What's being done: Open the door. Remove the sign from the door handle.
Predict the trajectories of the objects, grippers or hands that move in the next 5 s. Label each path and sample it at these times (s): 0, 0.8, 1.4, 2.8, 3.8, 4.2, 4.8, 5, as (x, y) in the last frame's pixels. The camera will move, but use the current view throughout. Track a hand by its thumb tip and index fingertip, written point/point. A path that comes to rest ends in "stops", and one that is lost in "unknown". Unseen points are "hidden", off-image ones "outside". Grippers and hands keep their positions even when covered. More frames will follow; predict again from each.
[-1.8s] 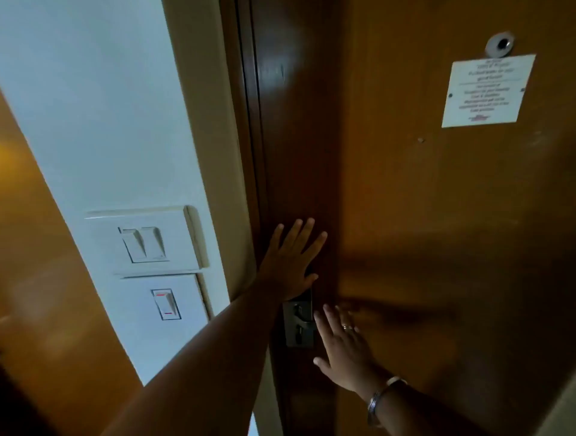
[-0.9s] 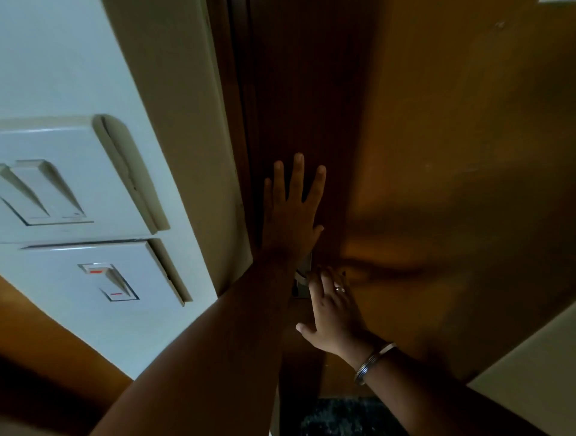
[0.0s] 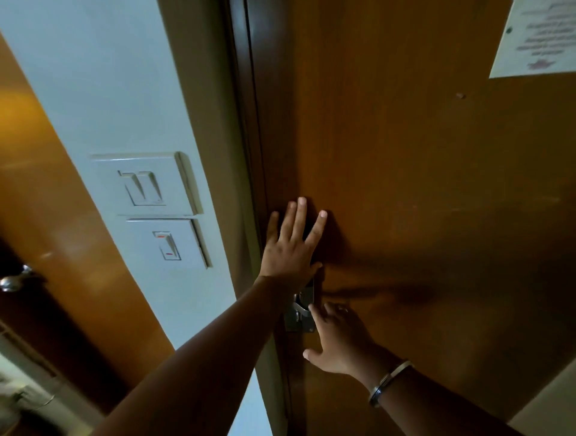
brown wooden door: (423, 216) (455, 266) (512, 303) outside outside outside outside outside
left hand: (317, 267)/(317, 211) (320, 348)/(349, 300) outside outside outside outside outside outside
right hand: (304, 347)/(310, 298) (304, 430)/(329, 374) outside unknown

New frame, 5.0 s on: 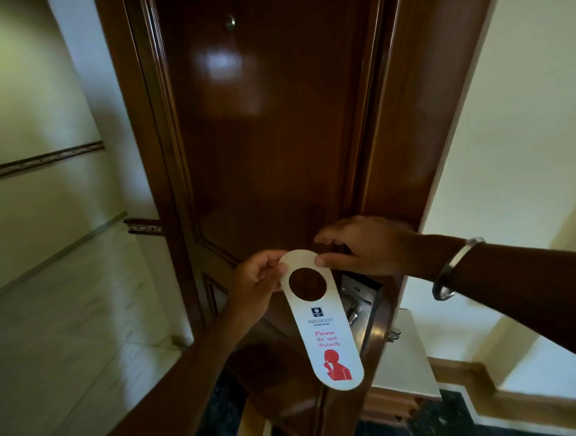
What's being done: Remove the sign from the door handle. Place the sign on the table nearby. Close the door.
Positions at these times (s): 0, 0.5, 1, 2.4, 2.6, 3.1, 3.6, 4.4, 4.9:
brown wooden door: (284, 207) (284, 207) (284, 207) (284, 207) (284, 207) (284, 207) (283, 213) (266, 223) (215, 249)
white do-not-disturb sign: (321, 322) (414, 338) (511, 323) (407, 345) (405, 344) (428, 310) hidden hidden hidden
left hand: (286, 263)/(291, 253) (404, 371)/(396, 360) (508, 336)/(492, 327) (398, 347)/(397, 345) (395, 347)/(390, 346) (393, 306)/(383, 296) (379, 268)/(364, 238) (360, 265)/(345, 221) (318, 289)/(306, 237)
right hand: (315, 258)/(312, 240) (420, 266)/(422, 271) (517, 309)/(508, 298) (412, 345)/(412, 343) (415, 346)/(413, 345) (422, 305)/(410, 288) (381, 267)/(358, 249) (354, 269)/(325, 253) (303, 308)/(271, 288)

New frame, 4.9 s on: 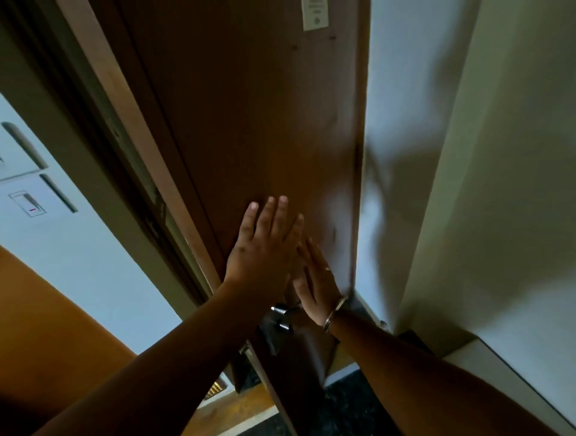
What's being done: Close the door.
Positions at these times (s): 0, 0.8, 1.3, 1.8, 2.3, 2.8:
brown wooden door: (275, 184) (250, 157) (237, 136) (237, 128) (234, 129) (230, 126)
left hand: (300, 262)/(302, 203) (189, 224)/(171, 188) (182, 190)/(150, 155) (177, 177)/(149, 143) stops
right hand: (294, 270)/(300, 241) (217, 213)/(215, 189) (210, 185)/(189, 153) (209, 180)/(192, 150) (205, 186)/(189, 148) (186, 171)/(191, 149)

